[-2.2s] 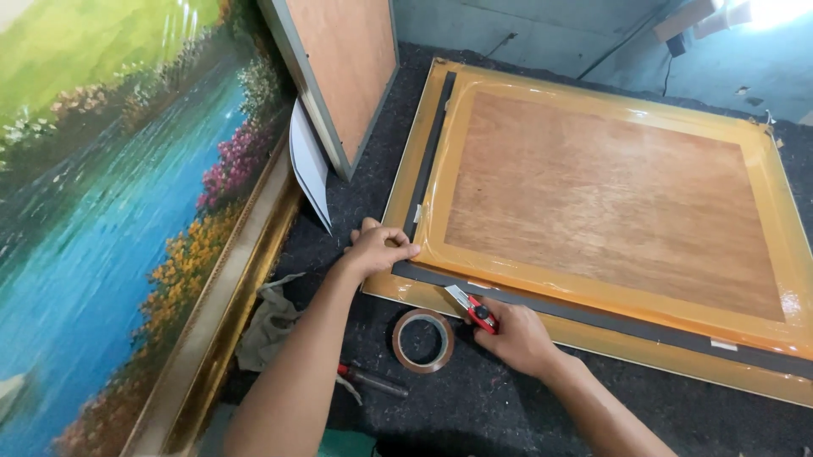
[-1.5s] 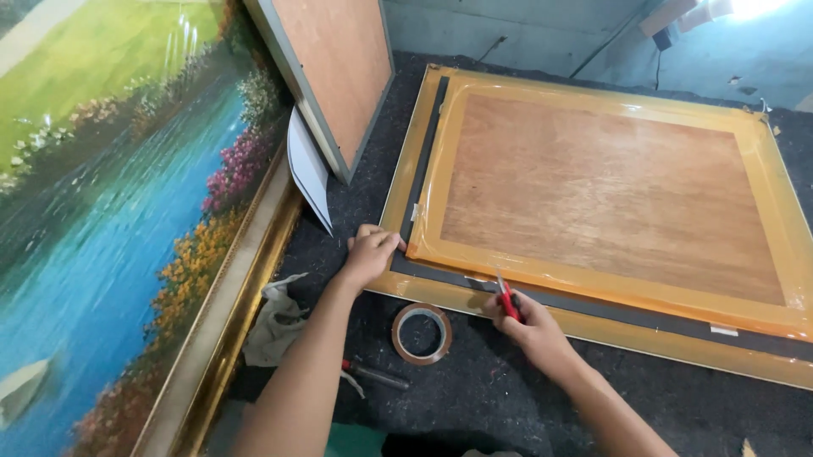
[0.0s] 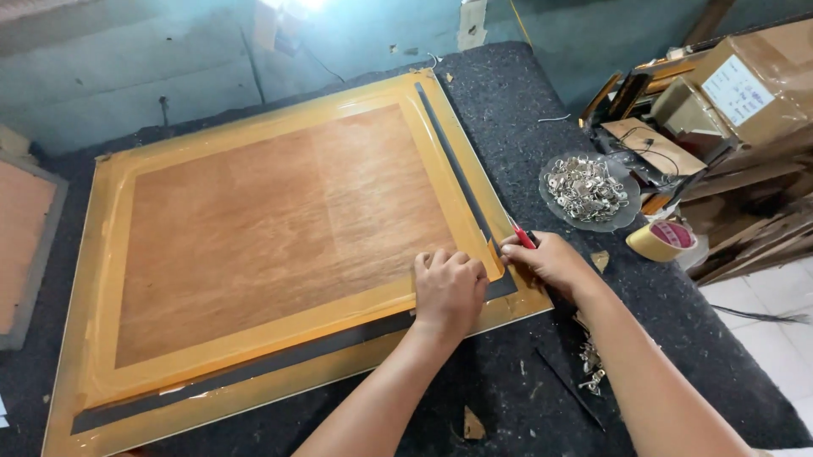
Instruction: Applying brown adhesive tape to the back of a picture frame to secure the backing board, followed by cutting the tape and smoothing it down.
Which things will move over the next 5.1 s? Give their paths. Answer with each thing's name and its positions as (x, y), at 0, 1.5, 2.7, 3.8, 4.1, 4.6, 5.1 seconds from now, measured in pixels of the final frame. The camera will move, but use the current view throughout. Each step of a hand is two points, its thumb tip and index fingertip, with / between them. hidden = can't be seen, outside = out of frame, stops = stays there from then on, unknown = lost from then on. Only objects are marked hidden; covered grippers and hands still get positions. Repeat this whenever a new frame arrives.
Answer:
red utility knife: (525, 239) (505, 232) (516, 233) (505, 235) (498, 233) (508, 260) (515, 280)
left hand: (484, 283)/(480, 280) (486, 285)/(481, 285) (492, 266)/(479, 239) (467, 243)/(452, 247) (463, 256)/(457, 251) (454, 285)/(445, 283) (426, 270)/(416, 261)
right hand: (501, 257)/(500, 250) (487, 244)/(479, 228) (490, 248)/(490, 231) (480, 249)/(486, 240) (474, 247)/(484, 245) (482, 279)/(485, 271) (501, 281)/(510, 267)

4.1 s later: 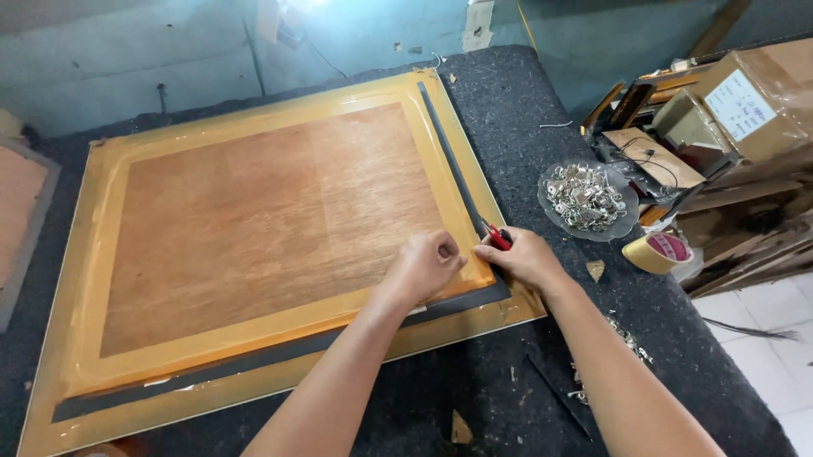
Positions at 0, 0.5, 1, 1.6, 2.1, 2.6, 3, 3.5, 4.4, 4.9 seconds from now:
red utility knife: (499, 239) (509, 265) (517, 285) (461, 388) stops
grey cloth rag: hidden hidden hidden outside outside outside (371, 361) (331, 345) (446, 300) (53, 412)
left hand: (462, 261)/(456, 255) (452, 290)/(443, 287) (424, 272)/(414, 263) outside/(129, 443) outside outside (270, 419)/(244, 358) (287, 392)/(260, 338) (294, 397)/(262, 338) (14, 437)/(16, 411)
right hand: (474, 251)/(484, 250) (480, 284)/(484, 276) (499, 287)/(509, 274) (299, 426)/(294, 403) outside outside/(6, 446) (406, 346)/(423, 320) (366, 349)/(363, 321) (447, 297)/(476, 279) (126, 394)/(127, 392)

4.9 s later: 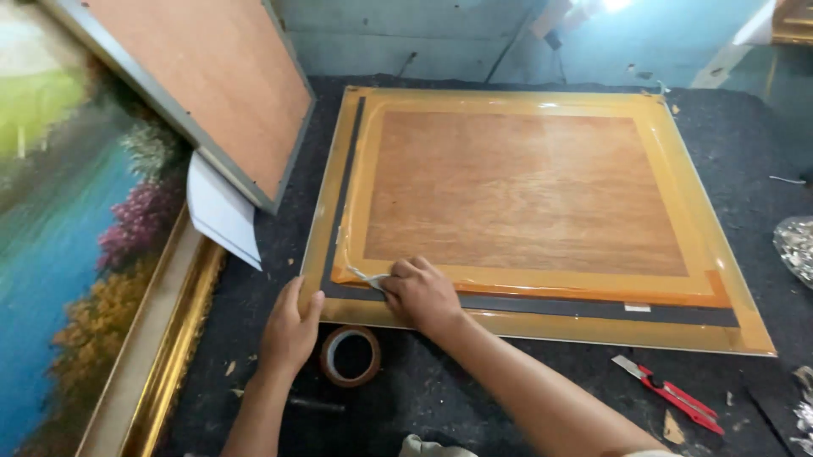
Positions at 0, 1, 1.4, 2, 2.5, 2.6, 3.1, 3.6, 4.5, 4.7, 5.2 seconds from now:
brown tape roll: (351, 355) (351, 355) (351, 355) (351, 355) (351, 355) (351, 355) (351, 355) (351, 355) (352, 355) (330, 347) (394, 318)
grey cloth rag: (379, 282) (377, 282) (355, 287) (314, 278) (621, 312) (617, 307) (737, 311) (697, 301) (336, 287) (367, 317) (420, 389)
left hand: (317, 293)/(301, 276) (339, 273)/(327, 270) (317, 266)/(325, 269) (316, 257)/(324, 263) (353, 258)/(356, 259) (411, 264)/(413, 259) (624, 325)/(624, 287) (610, 322)/(609, 311) (356, 387)/(360, 382) (331, 368)/(338, 357) (390, 343)/(401, 327)
right hand: (388, 291)/(384, 290) (403, 295)/(395, 287) (374, 291)/(368, 288) (334, 282)/(335, 282) (632, 309)/(625, 304) (622, 308)/(617, 303) (725, 312)/(719, 304) (691, 308)/(687, 296) (346, 285)/(342, 283) (366, 304)/(373, 301) (451, 334)/(435, 355)

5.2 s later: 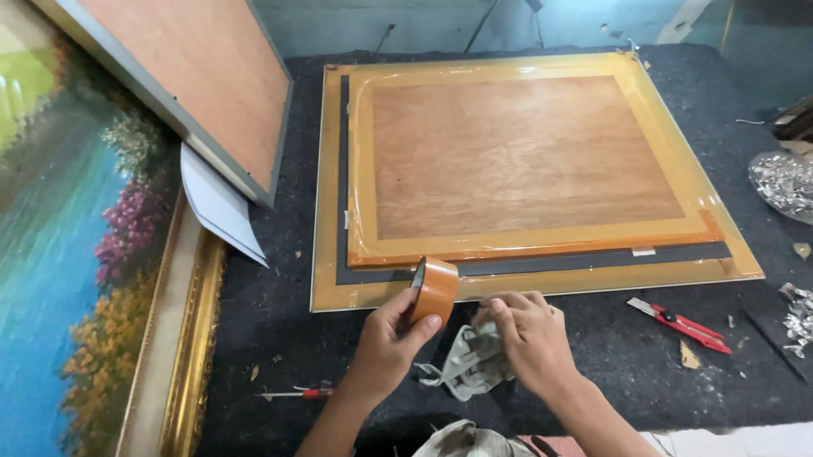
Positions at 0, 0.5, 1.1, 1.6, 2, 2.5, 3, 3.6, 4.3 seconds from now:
brown tape roll: (433, 293) (484, 265) (479, 255) (490, 245) (486, 250) (490, 246) (485, 250) stops
grey cloth rag: (473, 359) (507, 344) stops
left hand: (439, 318)/(445, 301) (509, 295)/(509, 260) (516, 282)/(510, 265) (526, 275)/(522, 249) (520, 281)/(517, 247) (524, 278)/(522, 247) (516, 279)/(513, 250) (523, 289)/(521, 254) (518, 289)/(512, 255)
right hand: (493, 301)/(474, 326) (516, 288)/(546, 228) (522, 279)/(521, 222) (535, 269)/(556, 188) (533, 275)/(538, 201) (534, 275)/(539, 200) (529, 274)/(523, 220) (546, 249)/(543, 198) (542, 251)/(550, 210)

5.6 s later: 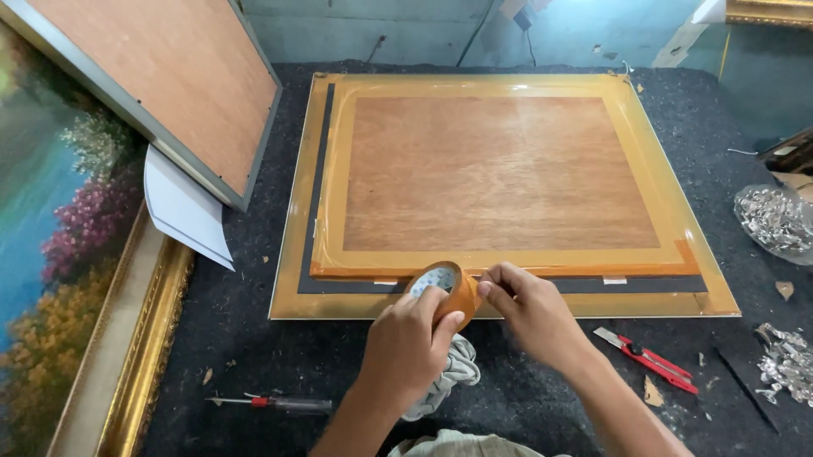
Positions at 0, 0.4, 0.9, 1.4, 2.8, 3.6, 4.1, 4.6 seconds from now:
brown tape roll: (442, 297) (449, 313) (433, 272) (533, 234) (509, 248) (509, 245) (462, 248) (273, 263)
left hand: (457, 316)/(445, 312) (496, 339)/(445, 313) (461, 293)/(449, 270) (560, 251)/(544, 216) (537, 262)/(529, 230) (536, 261)/(529, 228) (458, 261)/(474, 226) (271, 275)/(272, 242)
right hand: (481, 285)/(501, 303) (496, 278)/(501, 293) (724, 236)/(728, 249) (740, 256)/(740, 267) (708, 266)/(744, 259) (695, 260)/(678, 257) (664, 281)/(683, 256) (570, 265)/(590, 241)

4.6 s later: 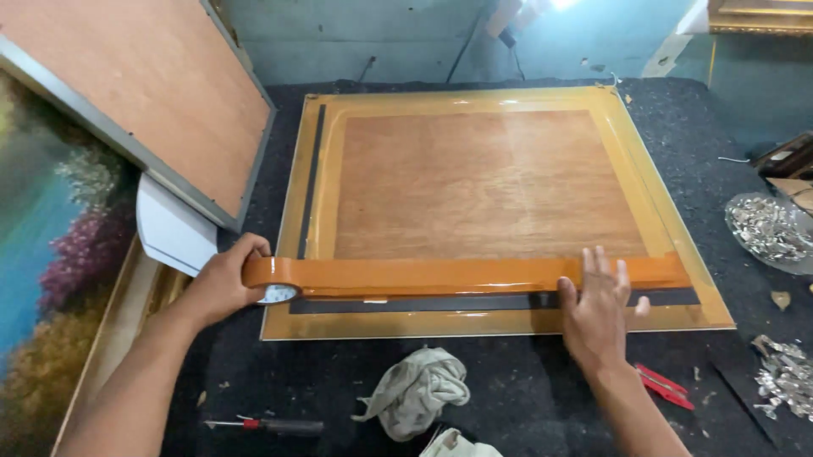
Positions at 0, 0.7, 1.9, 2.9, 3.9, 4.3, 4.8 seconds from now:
brown tape roll: (269, 279) (256, 269) (264, 269) stops
grey cloth rag: (417, 392) (417, 392) (417, 392) (417, 392) (420, 313) (342, 306) (332, 301)
left hand: (266, 292)/(267, 259) (279, 283)/(274, 260) (399, 317)/(400, 272) (491, 318)/(473, 264) (334, 335)/(318, 296) (321, 346)/(300, 303) (332, 348)/(303, 302)
right hand: (563, 276)/(584, 252) (358, 307)/(364, 278) (428, 303)/(460, 260) (510, 306)/(525, 261) (404, 303)/(403, 277) (316, 320)/(306, 282) (297, 316)/(292, 282)

